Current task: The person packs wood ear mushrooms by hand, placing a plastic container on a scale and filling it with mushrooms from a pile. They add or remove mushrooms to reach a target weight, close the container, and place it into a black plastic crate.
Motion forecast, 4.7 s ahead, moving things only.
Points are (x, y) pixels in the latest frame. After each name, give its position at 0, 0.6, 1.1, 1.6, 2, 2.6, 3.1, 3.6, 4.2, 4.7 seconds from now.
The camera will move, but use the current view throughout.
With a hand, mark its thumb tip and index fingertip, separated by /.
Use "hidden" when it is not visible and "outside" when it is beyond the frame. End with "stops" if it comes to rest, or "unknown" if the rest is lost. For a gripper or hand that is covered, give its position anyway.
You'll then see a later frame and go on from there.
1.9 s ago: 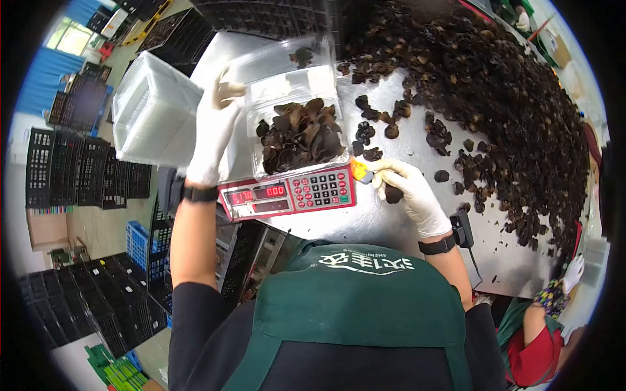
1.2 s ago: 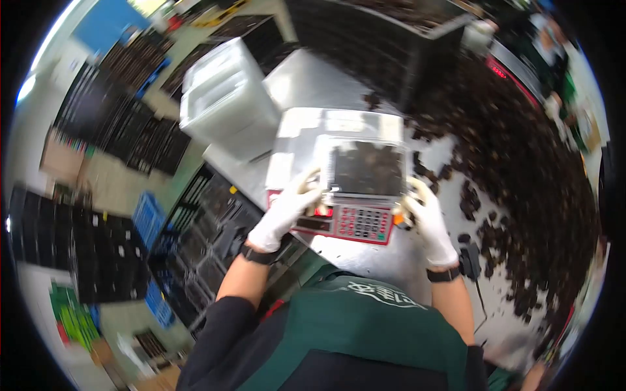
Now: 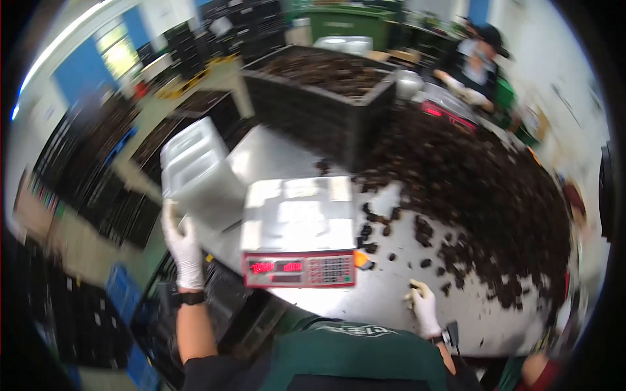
clear plastic clamshell container: hidden hidden (300, 213) (301, 216) (304, 215) (313, 219) stops
handful of wood ear mushrooms: hidden hidden hidden hidden (469, 245) (447, 233) (335, 204) (312, 224) stops
left hand: (186, 219)/(170, 201) (180, 148)/(179, 147) (314, 249)/(320, 237) (313, 249)/(320, 234) (315, 248)/(323, 234) (316, 240)/(323, 221) (323, 200)/(330, 187) (274, 205)/(276, 193) (311, 231)/(319, 222) (299, 222)/(298, 214)
right hand: (414, 289)/(411, 282) (418, 288)/(417, 281) (459, 269)/(459, 270) (442, 257)/(452, 243) (471, 238)/(472, 239) (457, 222)/(452, 217) (334, 196)/(331, 201) (315, 200)/(312, 183) (449, 304)/(442, 314) (438, 324)/(429, 328)

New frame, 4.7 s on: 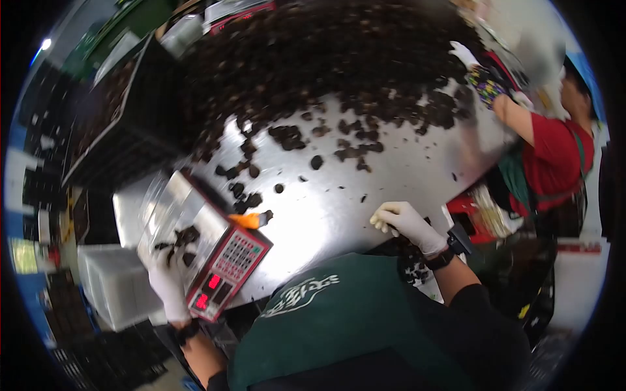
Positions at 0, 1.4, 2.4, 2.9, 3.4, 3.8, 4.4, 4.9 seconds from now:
few wood ear mushroom pieces: hidden (379, 127) (403, 152) (399, 186) (270, 192) hidden hidden hidden
handful of wood ear mushrooms: hidden hidden hidden hidden hidden hidden (375, 122) (346, 147)
left hand: (174, 252)/(169, 247) (176, 262)/(162, 243) (175, 260)/(163, 242) (177, 264)/(164, 244) (177, 268)/(154, 254) (185, 266)/(160, 251) (184, 262)/(168, 249) (185, 263)/(170, 249)
right hand: (379, 213)/(374, 222) (388, 119)/(378, 121) (395, 153)/(395, 149) (399, 187)/(398, 182) (273, 193)/(258, 190) (186, 252)/(169, 234) (371, 129)/(369, 122) (352, 152)/(353, 142)

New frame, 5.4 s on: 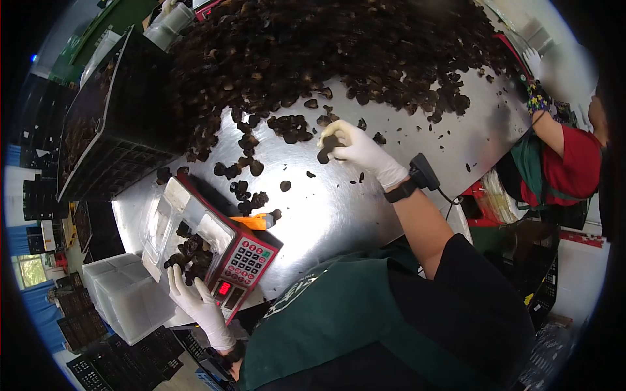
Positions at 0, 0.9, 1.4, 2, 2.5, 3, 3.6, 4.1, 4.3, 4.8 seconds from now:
handful of wood ear mushrooms: hidden (279, 125) (253, 150) hidden hidden hidden hidden hidden hidden hidden
few wood ear mushroom pieces: hidden hidden hidden hidden (229, 167) (231, 185) (240, 181) (190, 196) (169, 272) hidden
left hand: (195, 280)/(174, 267) (195, 280)/(174, 265) (194, 282)/(169, 266) (192, 279)/(165, 266) (191, 277)/(169, 262) (191, 278)/(170, 262) (193, 281)/(167, 265) (177, 298)/(154, 288) (174, 288)/(149, 281) (185, 276)/(162, 265)
right hand: (329, 151)/(323, 139) (273, 140)/(269, 126) (234, 127)/(227, 139) (171, 243)/(164, 234) (230, 176)/(221, 166) (233, 194)/(225, 189) (245, 180)/(237, 175) (185, 207)/(183, 201) (176, 283)/(160, 265) (247, 184)/(236, 181)

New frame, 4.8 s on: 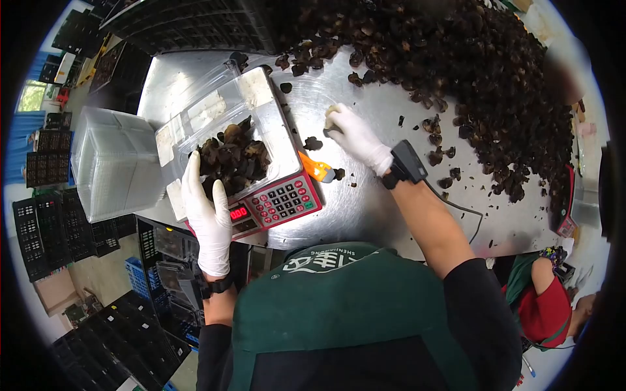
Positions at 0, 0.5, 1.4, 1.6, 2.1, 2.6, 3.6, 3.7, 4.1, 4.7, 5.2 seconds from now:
few wood ear mushroom pieces: (330, 131) (330, 136) (384, 217) (369, 215) (287, 177) hidden hidden hidden hidden hidden hidden
left hand: (215, 182)/(194, 155) (209, 188)/(195, 161) (365, 214)/(379, 198) (353, 212)/(354, 199) (229, 199)/(220, 191) (228, 179)/(209, 150) (219, 200)/(192, 172) (215, 203)/(189, 174) (249, 192)/(235, 156) (316, 211)/(328, 178) (332, 213)/(347, 181)
right hand: (331, 127)/(323, 117) (327, 141)/(322, 130) (380, 204)/(381, 223) (365, 203)/(370, 224) (269, 141)/(261, 164) (312, 153)/(305, 132) (427, 157)/(432, 154) (430, 150)/(436, 140) (451, 191)/(452, 186) (437, 193)/(445, 178) (493, 225)/(495, 224)

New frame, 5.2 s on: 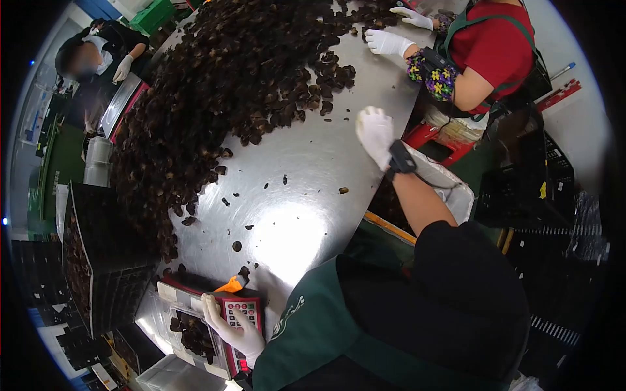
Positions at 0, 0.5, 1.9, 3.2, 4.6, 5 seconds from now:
left hand: (231, 311)/(207, 298) (243, 308)/(221, 292) (270, 318)/(262, 308) (272, 324)/(261, 314) (220, 383)/(214, 377) (194, 387)/(187, 380)
right hand: (360, 123)/(362, 120) (323, 199)/(321, 190) (207, 221)/(186, 202) (224, 260)/(218, 262) (191, 344)/(165, 343) (203, 304)/(178, 301)

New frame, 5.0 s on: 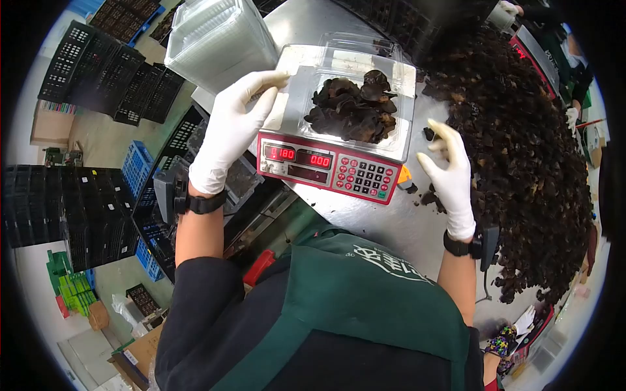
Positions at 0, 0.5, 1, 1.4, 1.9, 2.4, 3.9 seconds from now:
clear plastic clamshell container: (352, 108) (352, 108) (352, 108) (352, 108) (356, 109) (363, 106) (388, 143)
left hand: (274, 92)/(284, 77) (315, 87)/(317, 70) (318, 59)/(319, 44) (313, 37)/(310, 31) (378, 73)/(383, 43) (368, 49)/(362, 18) (330, 160)/(332, 126)
right hand: (420, 159)/(431, 124) (368, 141)/(361, 121) (378, 135)/(375, 115) (439, 175)/(448, 154) (408, 230)/(411, 216) (407, 229)/(411, 216) (410, 181)/(415, 151)

